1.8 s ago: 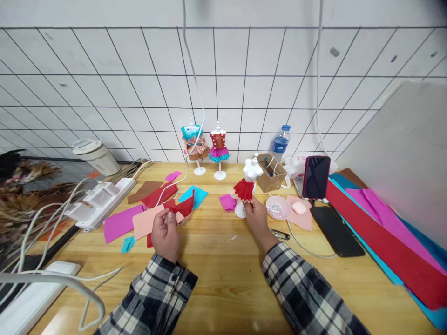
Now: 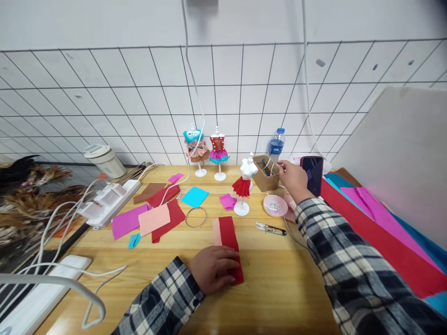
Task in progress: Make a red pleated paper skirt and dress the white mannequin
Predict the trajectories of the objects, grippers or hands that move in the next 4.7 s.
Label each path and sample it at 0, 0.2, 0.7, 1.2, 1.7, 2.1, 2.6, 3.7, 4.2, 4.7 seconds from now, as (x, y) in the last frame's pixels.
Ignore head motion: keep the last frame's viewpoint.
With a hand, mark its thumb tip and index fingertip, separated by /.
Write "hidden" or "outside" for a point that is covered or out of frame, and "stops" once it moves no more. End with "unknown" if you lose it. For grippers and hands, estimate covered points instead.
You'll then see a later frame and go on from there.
red and pink paper strip: (228, 247) (228, 250) (228, 250) (228, 250) (230, 260) (239, 252) (237, 251) (234, 255) stops
left hand: (234, 280)/(241, 268) (230, 263)/(234, 259) (217, 219)/(213, 213) (218, 222)/(216, 223) (228, 231)/(224, 232) (231, 233)/(225, 236) (229, 227)/(227, 230) (222, 223)/(223, 221) (221, 224)/(222, 223) (221, 224)/(223, 225)
right hand: (280, 167)/(278, 164) (283, 169)/(277, 166) (283, 167)/(281, 167) (247, 230)/(242, 218) (236, 230)/(233, 230) (239, 229)/(237, 230) (232, 227)/(231, 224) (239, 223)/(235, 216) (236, 221)/(235, 221) (236, 224)/(233, 221)

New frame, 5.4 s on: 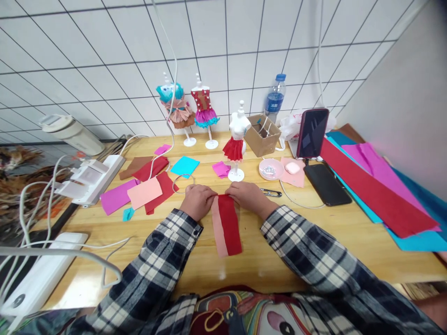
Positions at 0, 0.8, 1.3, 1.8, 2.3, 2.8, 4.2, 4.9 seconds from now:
red and pink paper strip: (226, 224) (226, 225) (226, 226) (217, 213) (225, 207) (229, 202) (222, 197) (225, 197)
left hand: (215, 196)/(217, 197) (210, 202)/(218, 200) (210, 202)/(219, 197) (216, 188)/(217, 189) (209, 222)/(222, 205) (223, 222)/(234, 216) (224, 223)/(225, 221) (221, 219)/(219, 220)
right hand: (229, 196)/(227, 196) (236, 199)/(225, 196) (225, 193)/(226, 194) (223, 186)/(224, 185) (238, 222)/(236, 222) (238, 225)/(238, 227) (235, 219)/(233, 221) (232, 218)/(230, 216)

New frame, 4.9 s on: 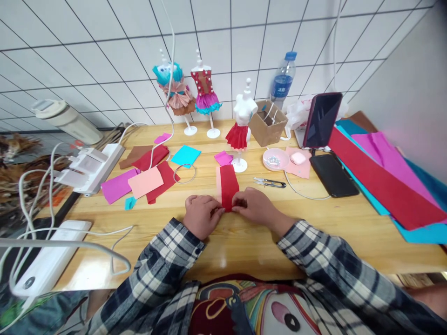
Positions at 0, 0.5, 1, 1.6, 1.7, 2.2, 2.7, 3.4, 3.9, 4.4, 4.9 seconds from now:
red and pink paper strip: (227, 187) (227, 188) (230, 188) (230, 188) (230, 188) (230, 190) (234, 243) (232, 223) stops
left hand: (223, 209)/(221, 210) (222, 210)/(217, 210) (221, 209)/(217, 200) (228, 215)/(228, 212) (226, 211)/(229, 212) (221, 208)/(225, 207) (222, 211)/(222, 213) (219, 196)/(221, 197) (219, 196)/(222, 197) (219, 197)/(221, 200) (220, 201)/(222, 202)
right hand: (234, 209)/(232, 206) (235, 207)/(234, 208) (246, 205)/(248, 199) (236, 211)/(238, 213) (236, 212)/(236, 212) (236, 206)/(233, 206) (235, 208)/(228, 208) (238, 193)/(236, 194) (237, 195)/(235, 196) (239, 199)/(237, 199) (235, 208)/(229, 197)

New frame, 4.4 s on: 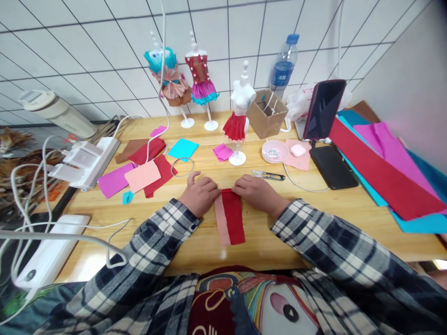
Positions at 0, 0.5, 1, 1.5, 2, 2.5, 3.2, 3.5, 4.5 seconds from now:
thin tape roll: (182, 167) (182, 167) (182, 167) (182, 167) (182, 167) (182, 167) (216, 168) (217, 171) (218, 179)
left hand: (217, 190)/(219, 193) (217, 194)/(219, 195) (217, 192)/(217, 192) (216, 187)/(217, 188) (217, 185)/(217, 183) (175, 176)/(177, 174) (219, 187)/(225, 181) (219, 189)/(225, 187) (221, 197)/(227, 190)
right hand: (237, 192)/(235, 192) (233, 201)/(226, 190) (241, 187)/(237, 180) (232, 186)/(232, 184) (232, 183)/(231, 180) (251, 171)/(246, 169) (222, 185)/(223, 171) (224, 187)/(226, 171) (223, 194)/(220, 181)

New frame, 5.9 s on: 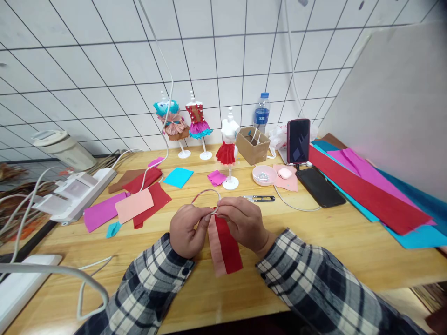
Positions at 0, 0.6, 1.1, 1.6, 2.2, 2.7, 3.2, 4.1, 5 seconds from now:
thin tape roll: (206, 202) (206, 208) (188, 194) stops
short piece of white tape: hidden (214, 214) (220, 206) (214, 210) (213, 209) (214, 211) (215, 213) stops
left hand: (208, 216)/(214, 213) (210, 216)/(211, 219) (195, 198)/(189, 190) (216, 212)/(215, 223) (210, 212)/(217, 216) (213, 218)/(217, 218) (212, 219)/(216, 221) (214, 219)/(217, 221) (214, 219)/(214, 224)

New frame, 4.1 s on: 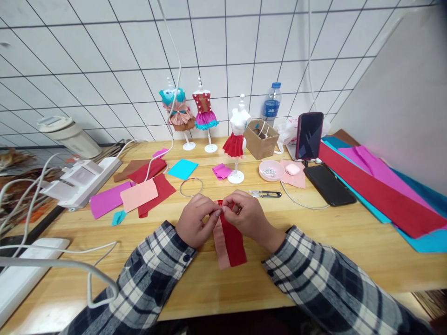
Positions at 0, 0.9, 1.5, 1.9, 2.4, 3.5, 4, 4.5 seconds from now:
left hand: (219, 211)/(222, 214) (219, 211)/(218, 216) (219, 210)/(221, 213) (220, 210)/(222, 215) (223, 202)/(227, 205) (222, 206)/(225, 211) stops
right hand: (224, 208)/(224, 210) (222, 209)/(220, 211) (223, 209)/(219, 207) (224, 207)/(222, 208) (228, 200)/(225, 201) (226, 205)/(223, 204) (225, 208)/(220, 208) (224, 207)/(225, 209)

